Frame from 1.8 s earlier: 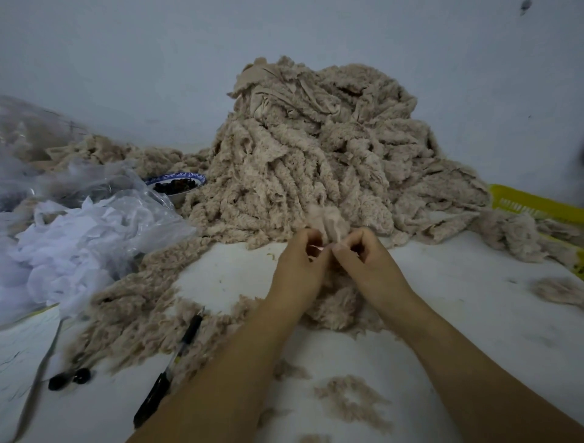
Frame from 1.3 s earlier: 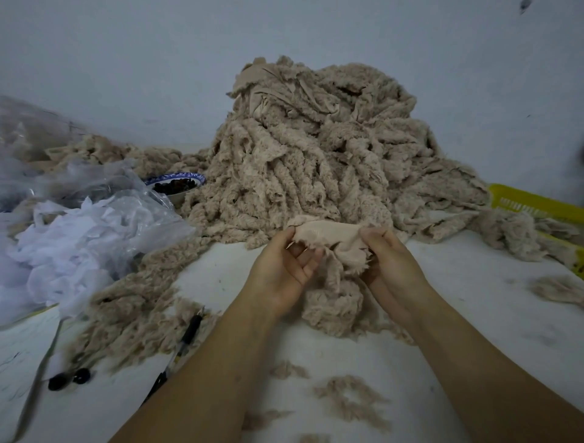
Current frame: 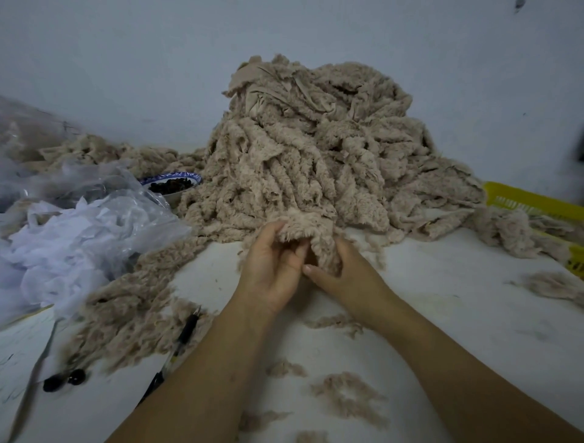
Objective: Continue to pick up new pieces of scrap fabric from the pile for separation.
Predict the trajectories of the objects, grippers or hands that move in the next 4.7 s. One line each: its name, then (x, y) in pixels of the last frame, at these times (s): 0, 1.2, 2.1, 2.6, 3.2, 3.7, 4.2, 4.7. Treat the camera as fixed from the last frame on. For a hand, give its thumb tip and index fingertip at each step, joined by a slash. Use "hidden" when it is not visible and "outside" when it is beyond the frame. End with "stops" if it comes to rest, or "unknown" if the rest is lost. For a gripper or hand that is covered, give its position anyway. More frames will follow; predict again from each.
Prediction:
beige plush fabric scrap: (312, 236) (416, 198) (507, 215) stops
beige plush fabric strip: (140, 280) (140, 280) (140, 280) (130, 298) (319, 252) (323, 253) (328, 248) (349, 244)
left hand: (289, 220)/(299, 212) (299, 234)/(311, 248) (326, 237)/(335, 248) (205, 251)/(196, 247) (283, 214)/(303, 231) (252, 237)/(257, 243) (232, 221)/(256, 209) (325, 226)/(333, 227)
right hand: (302, 264)/(309, 243) (403, 205)/(393, 208) (358, 245)/(344, 248) (343, 256)/(330, 266) (338, 248)/(351, 265) (388, 213)/(397, 244) (379, 220)/(373, 248) (359, 233)/(343, 246)

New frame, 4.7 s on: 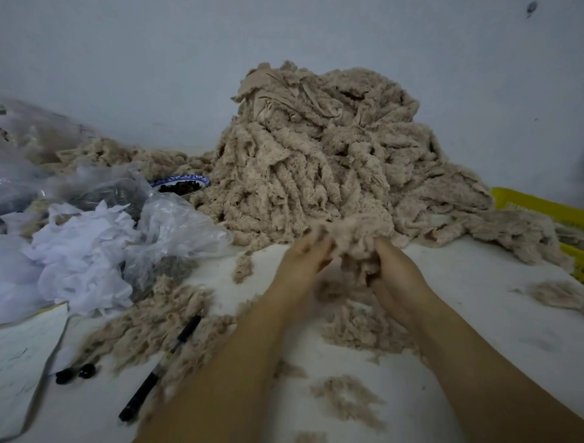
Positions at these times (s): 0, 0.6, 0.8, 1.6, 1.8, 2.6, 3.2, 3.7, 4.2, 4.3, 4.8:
beige plush fabric strip: (351, 248) (497, 233) (510, 244) stops
beige plush fabric scrap: hidden hidden hidden hidden hidden (305, 258) (333, 259) (350, 228) (350, 256) (354, 258) (354, 239)
left hand: (328, 231)/(337, 231) (326, 242)/(341, 252) (318, 243)/(332, 249) (321, 248)/(319, 265) (316, 250)/(318, 232) (273, 246)/(269, 259) (343, 267)/(335, 276) (363, 225)/(365, 229) (345, 280)/(342, 276) (349, 280)/(346, 279) (333, 262)/(335, 267)
right hand: (363, 237)/(346, 250) (403, 222)/(395, 227) (346, 243)/(337, 245) (363, 243)/(348, 251) (364, 243)/(347, 252) (352, 246)/(340, 261) (348, 262)/(338, 262) (386, 240)/(376, 236) (374, 250)/(368, 238) (380, 254)/(371, 242) (372, 229)/(385, 208)

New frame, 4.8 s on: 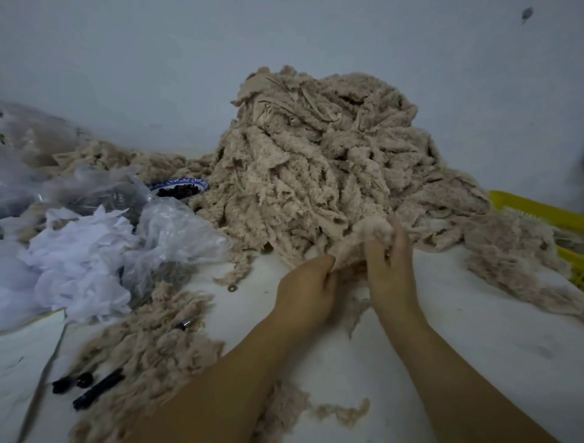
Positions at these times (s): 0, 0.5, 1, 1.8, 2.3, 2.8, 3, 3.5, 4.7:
beige plush fabric scrap: (354, 245) (338, 268) (326, 262) (329, 262) (323, 260) (339, 264) (344, 261) (327, 262) (308, 262)
left hand: (333, 267)/(335, 272) (321, 277)/(306, 284) (292, 243)/(292, 260) (303, 254)/(298, 267) (270, 240)/(264, 263) (318, 252)/(314, 270) (315, 252)/(317, 266) (302, 257)/(293, 272) (272, 262)/(281, 262)
right hand: (372, 235)/(385, 213) (361, 243)/(376, 273) (368, 243)/(371, 241) (358, 241)/(354, 248) (373, 238)/(369, 246) (365, 241)/(371, 224) (312, 260)/(308, 262) (339, 243)/(336, 260) (323, 251)/(342, 283)

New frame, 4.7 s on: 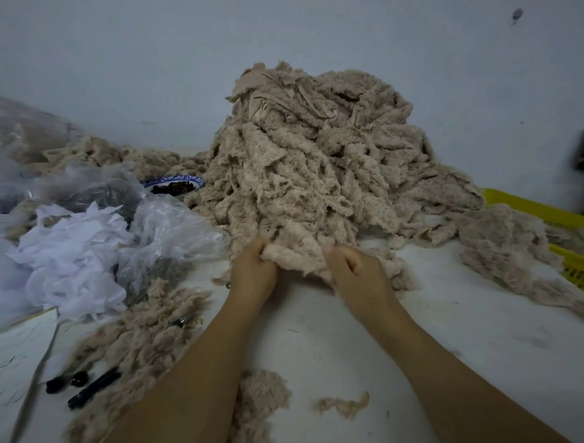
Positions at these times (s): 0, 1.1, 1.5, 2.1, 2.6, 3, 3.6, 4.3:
beige plush fabric scrap: (306, 258) (326, 253) (318, 254) (323, 250) (335, 252) (304, 254) (311, 257) (329, 275)
left hand: (269, 259)/(278, 259) (296, 260)/(299, 280) (283, 243)/(281, 267) (287, 240)/(287, 216) (314, 233)/(315, 256) (243, 218)/(268, 217) (270, 223)/(269, 248) (324, 242)/(332, 256)
right hand: (322, 247)/(341, 279) (353, 252)/(338, 236) (339, 269)/(341, 285) (348, 253)/(359, 260) (358, 252)/(360, 255) (383, 245)/(372, 250) (349, 247)/(348, 261) (355, 229)/(344, 261)

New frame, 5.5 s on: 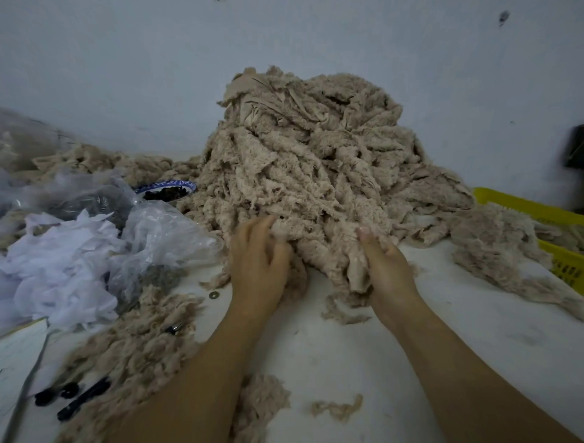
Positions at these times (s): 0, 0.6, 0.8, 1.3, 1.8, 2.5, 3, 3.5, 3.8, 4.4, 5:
beige plush fabric scrap: (328, 258) (294, 248) (277, 247) (326, 275) (260, 252) (355, 230) (516, 258) stops
long beige plush fabric piece: hidden hidden hidden hidden hidden (312, 287) (314, 274) (331, 264) (323, 261) (380, 286) (329, 269)
left hand: (279, 234)/(278, 217) (265, 222)/(299, 222) (227, 223)/(255, 215) (323, 276)/(328, 270) (252, 236)/(268, 232) (305, 233)/(317, 238) (299, 248)/(303, 264) (313, 244)/(315, 243) (295, 237)/(304, 238) (338, 267)/(348, 283) (259, 229)/(266, 232)
right hand: (361, 224)/(353, 241) (303, 262)/(299, 277) (330, 252)/(342, 271) (347, 230)/(341, 252) (356, 226)/(328, 275) (363, 226)/(356, 225) (327, 263)/(332, 273) (356, 230)/(355, 246) (351, 231)/(349, 237) unknown

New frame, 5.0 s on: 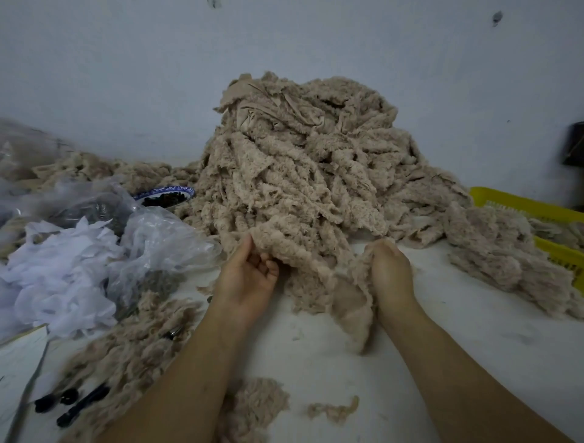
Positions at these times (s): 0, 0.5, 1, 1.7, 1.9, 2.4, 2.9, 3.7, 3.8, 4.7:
long beige plush fabric piece: (324, 272) (315, 269) (294, 258) (283, 260) (301, 257) (307, 259) (310, 262) (286, 261) (281, 261) (304, 241)
left hand: (255, 233)/(262, 236) (300, 245)/(303, 257) (236, 245)/(241, 247) (240, 245)/(230, 251) (257, 236)/(259, 246) (316, 266)/(299, 288) (322, 271)/(309, 293) (291, 239)/(306, 248) (282, 244)/(296, 246) (289, 230)/(315, 257)
right hand: (374, 249)/(368, 253) (308, 255)/(307, 270) (315, 264)/(337, 277) (298, 277)/(317, 295) (330, 260)/(339, 272) (315, 245)/(301, 264) (336, 252)/(344, 269) (289, 276)/(293, 298) (286, 292)/(310, 308) (298, 270)/(307, 292)

